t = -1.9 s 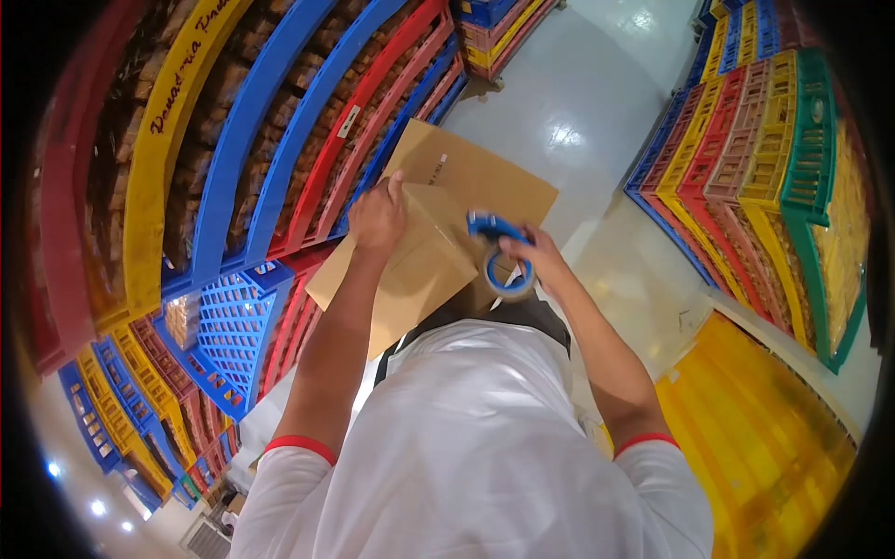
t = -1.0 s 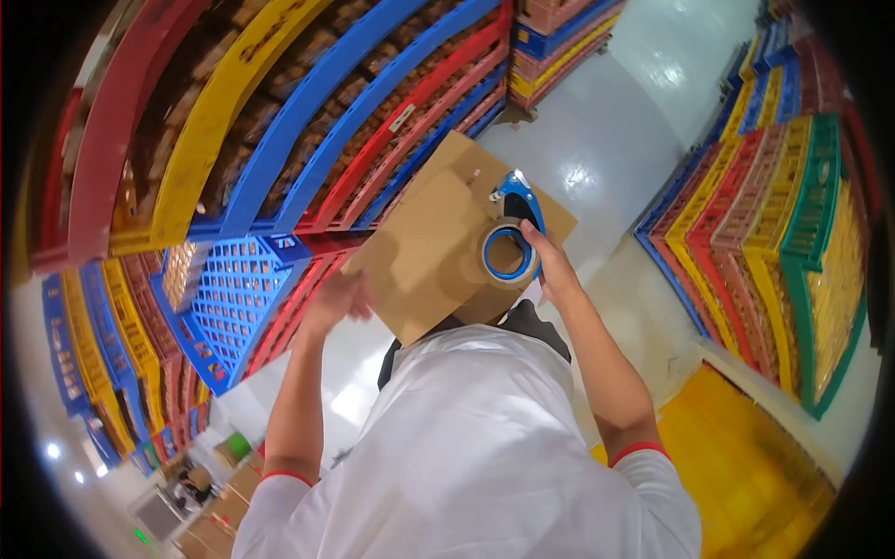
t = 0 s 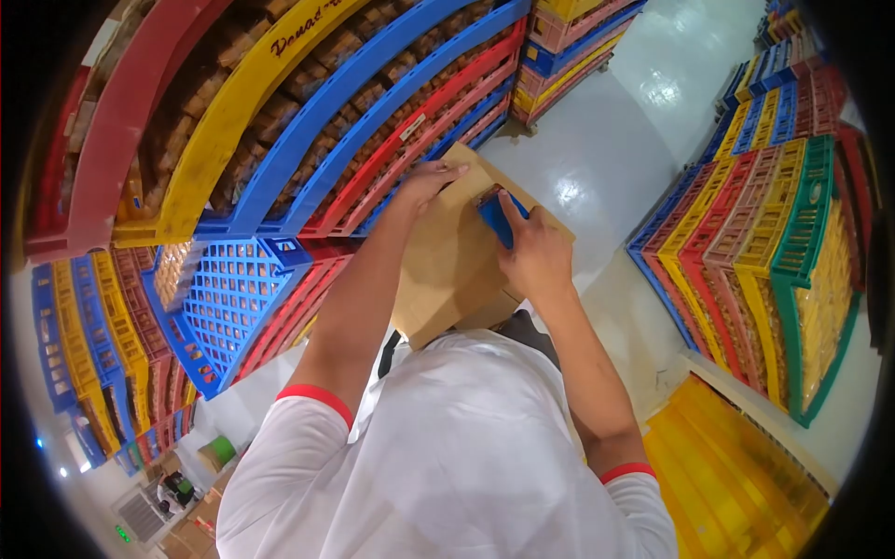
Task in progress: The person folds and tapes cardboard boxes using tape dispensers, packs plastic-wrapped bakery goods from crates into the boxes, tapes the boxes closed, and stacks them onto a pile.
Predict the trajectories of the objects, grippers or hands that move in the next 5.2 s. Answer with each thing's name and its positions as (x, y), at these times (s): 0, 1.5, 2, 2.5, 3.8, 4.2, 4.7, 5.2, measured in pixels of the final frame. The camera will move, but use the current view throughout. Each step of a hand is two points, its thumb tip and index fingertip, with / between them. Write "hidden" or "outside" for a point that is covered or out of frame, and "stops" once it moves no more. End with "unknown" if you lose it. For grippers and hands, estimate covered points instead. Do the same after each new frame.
brown cardboard box: (450, 259) (490, 258) (504, 257) (461, 250) (477, 248) (427, 262) (380, 304) (414, 277)
blue tape dispenser: (501, 218) (567, 288) (545, 224) (523, 238) (560, 268) (607, 175) hidden hidden
left hand: (461, 166)/(457, 165) (538, 265)/(541, 216) (522, 263)/(547, 212) (444, 187)/(435, 194) (474, 184)/(464, 172) (529, 291)/(533, 267) (430, 316)/(408, 271) unknown
right hand: (507, 242)/(506, 194) (569, 299)/(575, 273) (549, 215)/(545, 215) (529, 245)/(552, 211) (563, 253)/(565, 253) (624, 184)/(614, 168) unknown

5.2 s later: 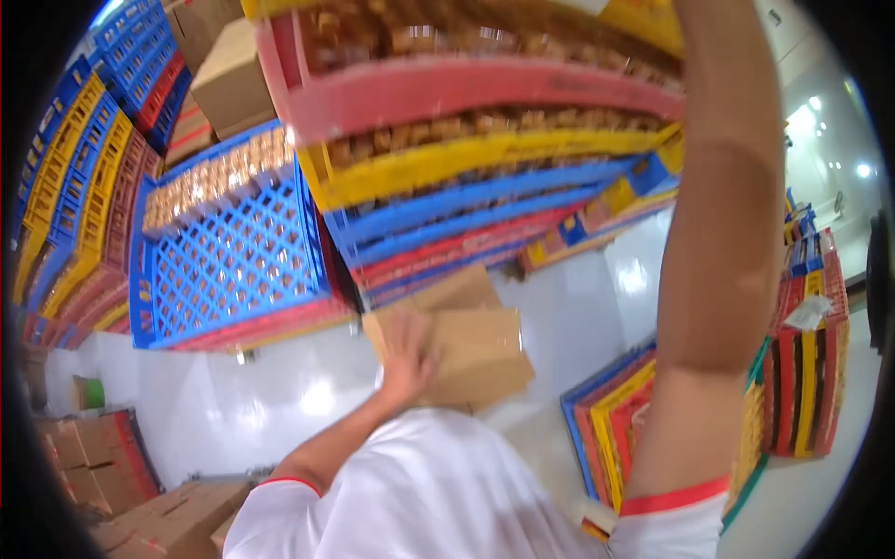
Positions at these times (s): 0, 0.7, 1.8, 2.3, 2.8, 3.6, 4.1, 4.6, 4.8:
brown cardboard box: (490, 352) (524, 341) (442, 354) (477, 348) (472, 358) (432, 309) stops
wrapped biscuit pack: hidden hidden (262, 158) (262, 158) (262, 158) (262, 158) (262, 158) (252, 187) (246, 246)

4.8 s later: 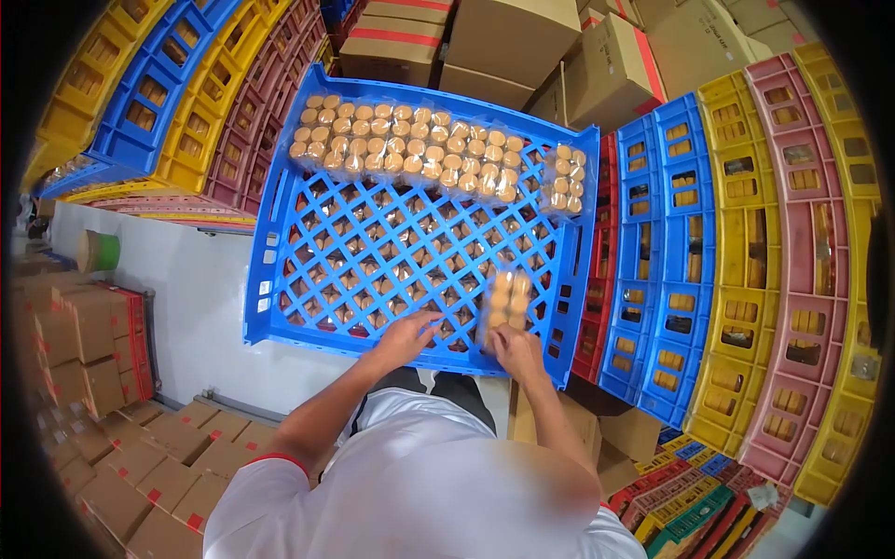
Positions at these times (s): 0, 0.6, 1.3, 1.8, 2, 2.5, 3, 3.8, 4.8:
wrapped biscuit pack: (506, 307) (500, 324) (500, 324) (500, 324) (500, 324) (500, 324) (500, 324) (547, 305) (516, 340)
wrapped biscuit pack: (565, 180) (559, 202) (519, 239) (467, 287) (450, 305) (461, 321) (473, 320) stops
wrapped biscuit pack: (499, 164) (499, 164) (499, 164) (499, 164) (499, 164) (499, 164) (512, 202) (460, 322) (441, 316)
left hand: (437, 331)/(441, 316) (481, 376)/(500, 354) (484, 308)/(491, 299) (439, 256)/(466, 268) (429, 301)/(440, 283) (435, 322)/(436, 301) (420, 298)/(412, 276) (487, 304)/(468, 254) (451, 332)/(434, 290)
right hand: (500, 327)/(504, 324) (534, 244)/(550, 227) (517, 266)/(561, 220) (495, 317)/(476, 281) (472, 309)/(468, 281) (497, 227)/(500, 201) (521, 208)/(530, 194) (553, 291)/(562, 277) (520, 339)/(538, 326)

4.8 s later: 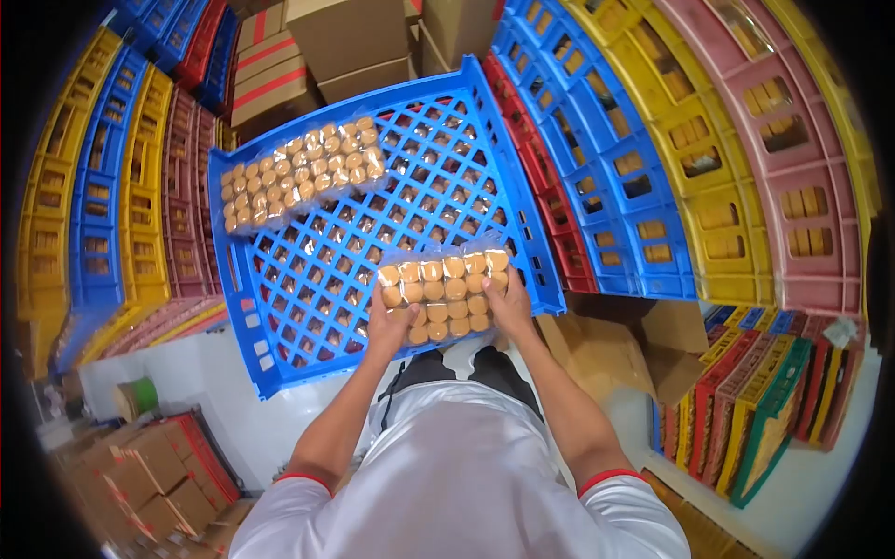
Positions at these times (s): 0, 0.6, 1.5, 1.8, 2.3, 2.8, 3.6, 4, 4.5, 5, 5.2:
wrapped biscuit pack: (487, 286) (739, 409) (636, 344) (661, 349) (661, 349) hidden hidden hidden hidden hidden hidden
wrapped biscuit pack: (445, 293) (713, 385) (624, 330) (652, 333) (652, 333) hidden hidden hidden hidden hidden hidden
wrapped biscuit pack: (403, 298) (715, 363) (618, 316) (642, 315) (642, 315) hidden hidden hidden hidden hidden hidden
wrapped biscuit pack: (362, 151) (362, 151) (362, 151) (362, 151) (362, 151) (362, 151) (368, 155) (361, 153) (387, 160) (427, 187) (422, 192)
left hand: (417, 308)/(385, 278) (686, 394)/(718, 346) (638, 326)/(626, 316) (656, 339)/(669, 321) (648, 304)/(649, 290) (594, 337)/(593, 321) (329, 290)/(326, 280) (368, 241)/(365, 231) (374, 217)/(384, 218) (430, 186)/(393, 174) (390, 174)/(366, 158)
right hand: (485, 283)/(502, 263) (712, 417)/(722, 408) (633, 341)/(627, 345) (641, 346)/(640, 343) (684, 376)/(687, 371) (692, 347)/(694, 335) (396, 205)/(385, 181) (356, 196)/(361, 160) (404, 159)/(399, 149) (448, 196)/(449, 189) (435, 203)/(446, 188)

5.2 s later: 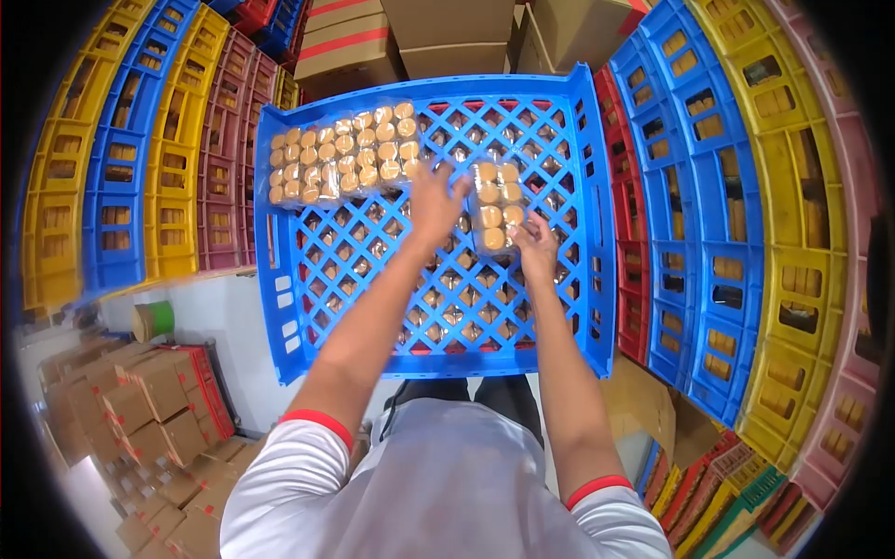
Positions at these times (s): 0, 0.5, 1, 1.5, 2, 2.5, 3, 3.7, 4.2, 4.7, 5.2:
wrapped biscuit pack: (498, 207) (476, 198) (481, 199) (481, 199) (484, 197) (483, 286) (487, 328) (669, 466) (717, 458) (687, 419) (706, 442)
wrapped biscuit pack: (397, 144) (411, 141) (421, 204) (421, 220) (429, 228) (436, 289) (444, 330) (630, 468) (720, 439) (686, 399) (704, 424)
wrapped biscuit pack: (357, 155) (357, 155) (357, 155) (363, 150) (379, 230) (397, 289) (404, 329) (565, 460) (720, 414) (683, 376) (703, 408)
left hand: (468, 184)/(444, 157) (440, 162)/(403, 135) (406, 225)/(413, 200) (382, 174)/(355, 143) (399, 253)/(358, 219) (419, 301)/(363, 263) (420, 343)/(389, 310) (561, 485)/(542, 467) (717, 422)/(733, 392) (690, 386)/(692, 352) (689, 412)/(706, 399)
right hand: (511, 228)/(526, 212) (489, 208)/(501, 186) (427, 224)/(457, 197) (422, 263)/(429, 221) (475, 203)/(504, 177) (477, 291)/(507, 265) (479, 326)/(511, 300) (634, 484)/(668, 463) (712, 448)/(716, 445) (686, 405)/(686, 407) (711, 438)/(722, 442)

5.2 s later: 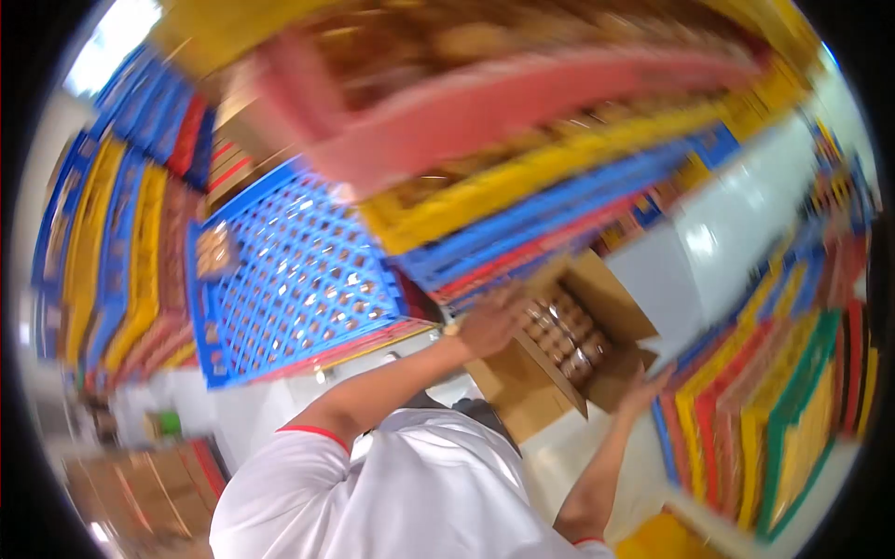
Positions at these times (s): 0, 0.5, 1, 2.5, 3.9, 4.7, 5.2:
wrapped biscuit pack: hidden hidden hidden (306, 354) (294, 235) stops
wrapped biscuit pack: (224, 249) (224, 249) (224, 249) (224, 249) (223, 240) (278, 233) (264, 236)
wrapped biscuit pack: (207, 254) (207, 254) (207, 254) (207, 254) (207, 254) (207, 242) (225, 245)
left hand: (519, 325)/(531, 299) (352, 355)/(340, 330) (296, 358)/(292, 352) (307, 358)/(305, 347) (226, 244)/(214, 238) (211, 240)/(200, 235) (208, 238)/(207, 240)
right hand: (640, 362)/(665, 361) (640, 342)/(646, 334) (385, 356)/(389, 348) (334, 350)/(337, 358) (294, 240)/(298, 209) (264, 247)/(266, 215) (248, 240)/(250, 216)

